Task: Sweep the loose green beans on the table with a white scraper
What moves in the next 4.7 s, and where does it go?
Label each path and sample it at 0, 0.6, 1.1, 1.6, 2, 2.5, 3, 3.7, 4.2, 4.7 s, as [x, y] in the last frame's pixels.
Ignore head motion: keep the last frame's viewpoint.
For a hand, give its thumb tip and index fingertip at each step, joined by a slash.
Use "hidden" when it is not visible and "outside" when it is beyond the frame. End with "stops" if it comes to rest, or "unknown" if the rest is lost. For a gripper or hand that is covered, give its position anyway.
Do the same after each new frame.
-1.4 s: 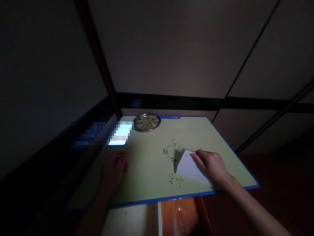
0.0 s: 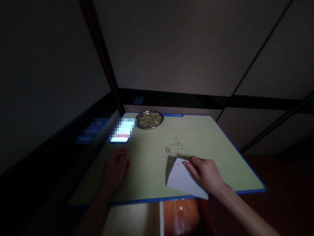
white plastic scraper: [185, 178] [185, 153] [177, 148] [187, 145] [176, 147] [191, 146] [180, 154] [187, 153] [168, 149] [158, 154]
loose green beans: [174, 146] [170, 146] [169, 151] [172, 147] [175, 146] [178, 145] hidden hidden hidden hidden
left hand: [129, 152]/[129, 152] [129, 152]/[128, 152] [129, 152]/[129, 152] [129, 152]/[129, 152] [129, 152]/[129, 152] [129, 153]/[129, 152] [129, 153]/[129, 152] [129, 154]/[128, 152] [128, 153]/[128, 152] [112, 155]/[112, 156]
right hand: [187, 164]/[191, 169] [186, 141]/[191, 145] [183, 137]/[187, 142] [192, 135]/[196, 141] [182, 137]/[185, 141] [196, 135]/[199, 141] [187, 143]/[190, 147] [193, 142]/[196, 146] [174, 138]/[177, 141] [160, 142]/[165, 145]

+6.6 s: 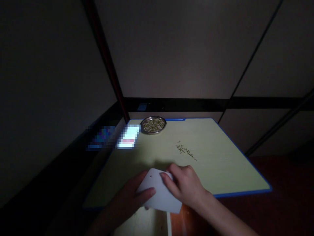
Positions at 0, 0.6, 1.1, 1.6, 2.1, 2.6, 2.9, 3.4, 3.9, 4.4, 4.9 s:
white plastic scraper: [159, 192] [162, 139] [170, 139] [181, 147] [181, 146] [187, 152] [185, 143] [188, 153] [186, 159] [187, 156] [184, 150]
loose green beans: [184, 150] [184, 150] [184, 150] [188, 153] [191, 157] [192, 161] [193, 162] [193, 164] [202, 165] [202, 165] [199, 161]
left hand: [152, 189]/[155, 178] [161, 143]/[158, 141] [167, 141]/[167, 139] [177, 151]/[178, 149] [178, 147]/[179, 146] [182, 153]/[184, 152] [183, 145]/[182, 144] [184, 154]/[185, 152] [180, 160]/[180, 160] [182, 158]/[182, 157] [180, 152]/[180, 151]
right hand: [163, 175]/[167, 176] [230, 171]/[228, 167] [224, 159]/[226, 154] [224, 159]/[226, 155] [204, 139]/[199, 137] [203, 141]/[198, 138] [204, 141]/[198, 138] [205, 140]/[199, 138] stops

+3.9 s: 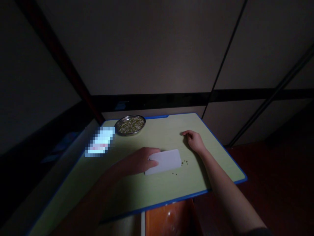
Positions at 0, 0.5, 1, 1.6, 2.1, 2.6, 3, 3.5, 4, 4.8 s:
white plastic scraper: [163, 161] [165, 158] [162, 151] [164, 141] [180, 134] [185, 153] [194, 155] [183, 162] [189, 163] [192, 162]
loose green beans: [182, 165] [183, 164] [181, 160] [170, 156] [170, 156] [166, 155] [156, 156] stops
left hand: [155, 164]/[157, 163] [159, 160]/[159, 159] [157, 154]/[158, 153] [159, 144]/[158, 144] [136, 140]/[136, 144] [135, 143]/[135, 147] stops
right hand: [189, 137]/[182, 135] [189, 137]/[183, 135] [189, 137]/[183, 136] [180, 138]/[177, 125] [185, 135]/[185, 135] [199, 156]/[188, 154] [201, 156]/[196, 149] [190, 164]/[183, 153] [194, 162]/[190, 157] [196, 159]/[190, 153]

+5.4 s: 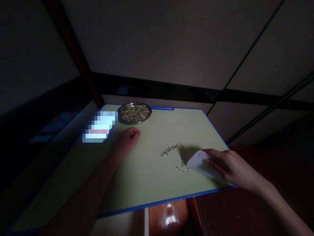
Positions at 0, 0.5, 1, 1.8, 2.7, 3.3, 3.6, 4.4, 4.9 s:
white plastic scraper: [204, 165] [207, 163] [204, 157] [192, 162] [184, 180] [198, 158] [197, 145] [164, 150] [177, 151]
loose green beans: [174, 151] [174, 151] [174, 151] [174, 151] [174, 151] [174, 151] [174, 151] [159, 163] [162, 159]
left hand: [140, 133]/[138, 138] [140, 133]/[138, 138] [140, 133]/[138, 138] [141, 133]/[138, 138] [140, 133]/[138, 138] [140, 133]/[138, 137] [140, 132]/[138, 137] [136, 131]/[136, 135] [135, 129]/[134, 134]
right hand: [209, 162]/[201, 156] [212, 159]/[204, 152] [209, 155]/[203, 147] [198, 160]/[192, 155] [184, 173]/[182, 174] [198, 153]/[197, 153] [199, 136]/[199, 134] [170, 140]/[170, 136] [180, 139]/[181, 138]

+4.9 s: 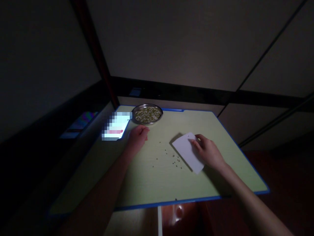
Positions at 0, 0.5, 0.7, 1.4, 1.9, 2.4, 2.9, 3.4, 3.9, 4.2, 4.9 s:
white plastic scraper: [188, 151] [197, 147] [193, 147] [209, 140] [206, 133] [202, 137] [205, 160] [210, 167] [204, 164] [201, 165] [193, 164]
loose green beans: [174, 159] [184, 153] [183, 155] [186, 152] [186, 152] [186, 152] [186, 154] [186, 158] [185, 158] [183, 158] [176, 160]
right hand: [191, 140]/[192, 139] [201, 136]/[202, 139] [199, 136]/[200, 139] [215, 132]/[216, 136] [209, 124]/[213, 129] [202, 126]/[203, 130] [204, 145]/[204, 148] [210, 151]/[213, 158] [205, 150]/[206, 155] [202, 151]/[204, 156] [191, 150]/[196, 154]

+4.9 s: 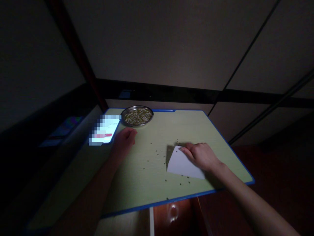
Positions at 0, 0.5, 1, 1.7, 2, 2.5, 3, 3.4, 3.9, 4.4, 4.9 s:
white plastic scraper: [184, 163] [175, 174] [177, 182] [180, 148] [162, 143] [148, 145] [144, 145] [145, 142] [134, 146] [118, 146] [117, 161]
loose green beans: [167, 161] [177, 147] [178, 150] [167, 167] stops
left hand: [136, 131]/[135, 137] [136, 132]/[135, 138] [137, 132]/[135, 137] [109, 135]/[110, 138] [106, 136]/[108, 138] [103, 135]/[106, 138] [103, 135]/[105, 138] [103, 135]/[105, 139] [99, 134]/[102, 138] [98, 135]/[101, 139] [96, 135]/[99, 137]
right hand: [181, 149]/[187, 153] [169, 159]/[177, 161] [171, 166]/[178, 167] [182, 136]/[186, 140] [169, 131]/[169, 133] [150, 132]/[155, 133] [146, 130]/[153, 132] [146, 129]/[152, 130] [129, 135]/[138, 134] [120, 136]/[121, 135] [104, 152]/[114, 147]

